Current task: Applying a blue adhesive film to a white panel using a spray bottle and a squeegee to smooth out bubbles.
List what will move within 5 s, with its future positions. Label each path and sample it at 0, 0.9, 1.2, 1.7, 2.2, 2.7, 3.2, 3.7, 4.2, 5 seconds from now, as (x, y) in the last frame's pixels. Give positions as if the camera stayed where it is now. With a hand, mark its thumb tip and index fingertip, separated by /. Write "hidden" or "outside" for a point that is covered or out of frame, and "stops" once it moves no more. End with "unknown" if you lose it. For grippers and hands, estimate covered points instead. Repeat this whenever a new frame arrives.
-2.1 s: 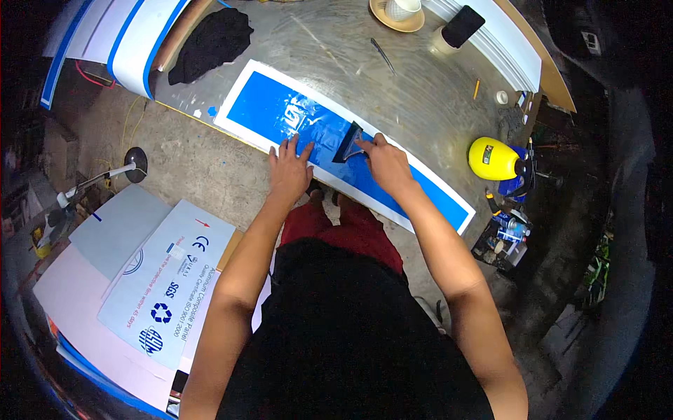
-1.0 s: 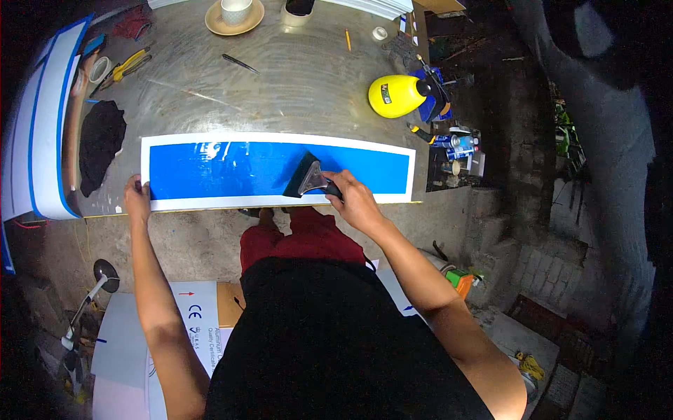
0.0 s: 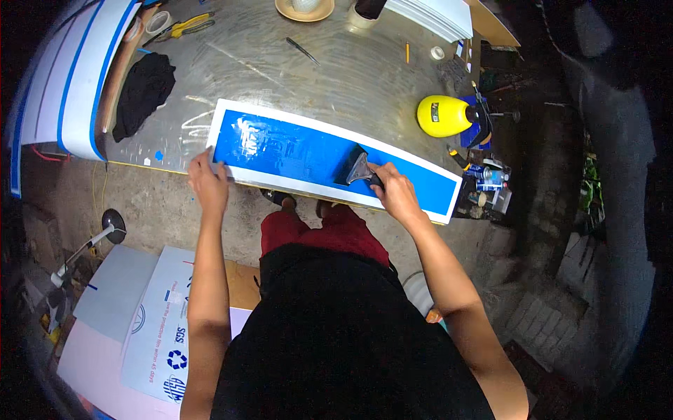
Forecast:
black and silver squeegee: (360, 169) (348, 119) (352, 117) (352, 121) (341, 129) (351, 164) (347, 165) (403, 183) (354, 178) (392, 177)
long white panel: (332, 157) (326, 160) (326, 162) (324, 165) stops
blue adhesive film: (332, 157) (326, 160) (326, 162) (324, 165) stops
left hand: (219, 163)/(209, 148) (212, 172)/(188, 163) (207, 171)/(190, 160) (209, 178)/(193, 171) (238, 186)/(225, 167) (303, 190)/(306, 165) unknown
right hand: (376, 188)/(373, 165) (358, 135)/(361, 124) (361, 134)/(365, 124) (361, 138)/(364, 127) (356, 148)/(355, 134) (365, 168)/(360, 160) (363, 169)/(355, 162) (417, 192)/(411, 179) (368, 186)/(359, 172) (406, 182)/(398, 173)

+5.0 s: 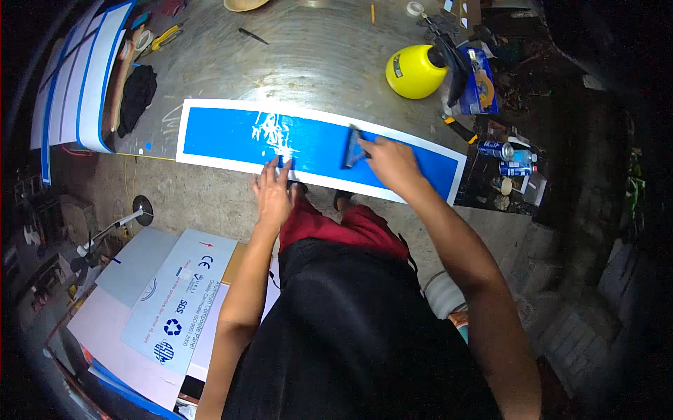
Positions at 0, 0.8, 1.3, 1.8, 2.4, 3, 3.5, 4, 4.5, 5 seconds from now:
black and silver squeegee: (354, 149) (416, 162) (353, 155) (426, 176) (409, 174) (395, 153) (481, 194) (406, 175) (477, 205) (436, 152)
left hand: (293, 186)/(288, 161) (304, 187)/(305, 160) (316, 187)/(319, 160) (320, 188)/(321, 159) (326, 191)/(329, 161) stops
right hand: (372, 155)/(364, 145) (430, 176)/(424, 159) (365, 163)/(356, 147) (436, 186)/(431, 169) (422, 186)/(415, 170) (405, 164)/(400, 148) (490, 205)/(487, 190) (421, 184)/(411, 170) (484, 214)/(479, 200) (446, 170)/(444, 151)

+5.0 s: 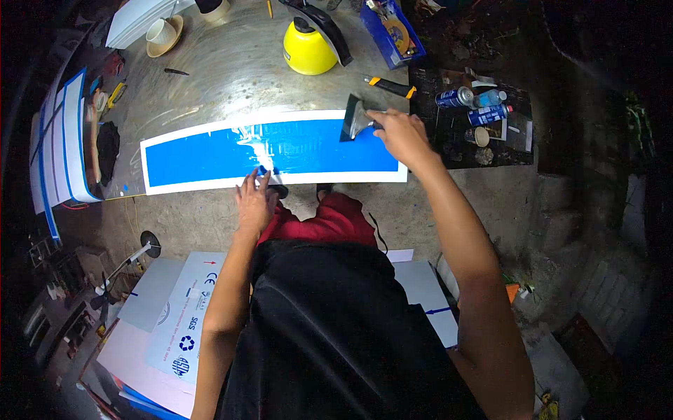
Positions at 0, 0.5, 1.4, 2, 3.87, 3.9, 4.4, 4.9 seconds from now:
black and silver squeegee: (357, 119) (404, 130) (255, 94) stops
blue adhesive film: (274, 148) (274, 148) (274, 148) (277, 153) (284, 152) stops
left hand: (272, 196)/(267, 171) (311, 195)/(316, 166) (289, 193)/(289, 159) (287, 177)/(286, 141) (284, 176)/(284, 145) (284, 176)/(284, 144) (285, 169)/(286, 135) (285, 173)/(288, 137)
right hand: (378, 135)/(371, 115) (416, 152)/(421, 135) (308, 110)/(312, 99) (394, 158)/(400, 156) (390, 151)/(395, 154) (390, 151)/(395, 154) (395, 152)/(398, 157) (389, 152)/(394, 155)

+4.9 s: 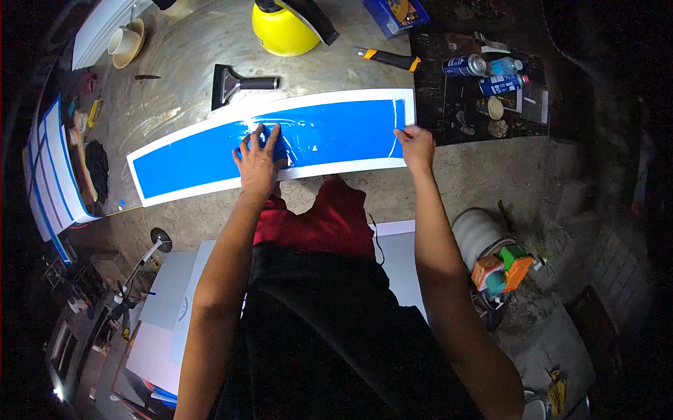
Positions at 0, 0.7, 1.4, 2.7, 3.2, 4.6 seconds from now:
black and silver squeegee: (234, 85) (234, 85) (234, 85) (234, 85) (234, 83) (378, 126)
blue adhesive film: (283, 139) (282, 139) (280, 139) (264, 141) stops
left hand: (282, 165)/(279, 126) (280, 166)/(279, 126) (282, 165)/(280, 126) (334, 166)/(326, 133) (275, 180)/(260, 152) unknown
right hand: (395, 131)/(401, 133) (394, 132)/(401, 134) (409, 129)/(419, 132) (390, 135)/(397, 133) (267, 93)/(258, 78) (411, 141)/(394, 119)

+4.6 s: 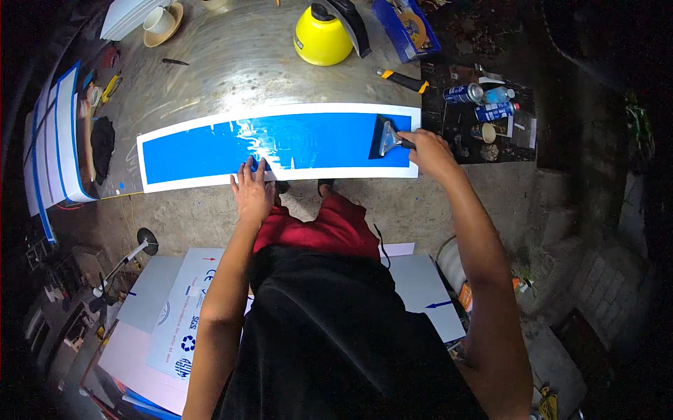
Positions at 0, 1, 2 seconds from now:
black and silver squeegee: (388, 139) (412, 136) (328, 147)
right hand: (416, 153)/(402, 134) (436, 152)/(424, 132) (348, 151)/(334, 142)

